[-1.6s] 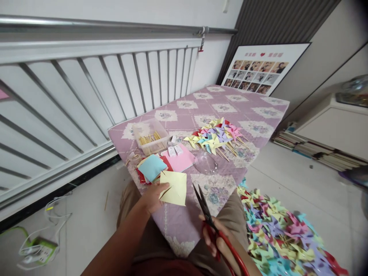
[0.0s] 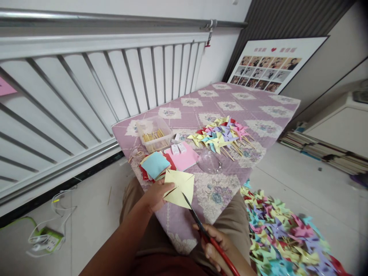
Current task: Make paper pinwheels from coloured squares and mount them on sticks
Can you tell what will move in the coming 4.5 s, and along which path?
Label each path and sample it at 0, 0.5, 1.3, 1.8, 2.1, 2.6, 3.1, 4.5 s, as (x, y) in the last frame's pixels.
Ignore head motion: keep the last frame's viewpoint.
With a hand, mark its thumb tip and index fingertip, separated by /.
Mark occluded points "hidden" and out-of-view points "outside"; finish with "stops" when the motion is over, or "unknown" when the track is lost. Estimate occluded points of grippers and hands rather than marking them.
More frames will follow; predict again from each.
yellow paper square: (180, 189) (180, 189) (180, 188) (180, 189) (180, 189) (177, 188) (192, 229) (200, 203)
red-handled scissors: (206, 235) (205, 236) (206, 235) (206, 235) (206, 235) (210, 237) hidden (222, 212)
right hand: (206, 245)/(193, 229) (205, 246)/(192, 229) (203, 246)/(192, 229) (203, 244)/(192, 228) (203, 245)/(192, 230) (220, 259)/(199, 233) unknown

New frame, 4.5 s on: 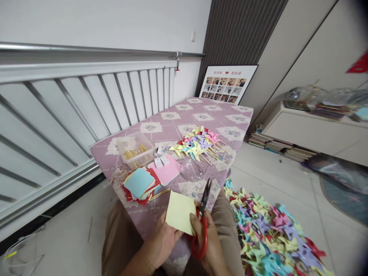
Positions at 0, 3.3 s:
yellow paper square: (181, 212) (150, 193)
red-handled scissors: (202, 217) (186, 227)
left hand: (165, 218)/(177, 203) (146, 192)/(148, 182)
right hand: (192, 212)/(194, 203) (185, 231)/(182, 219)

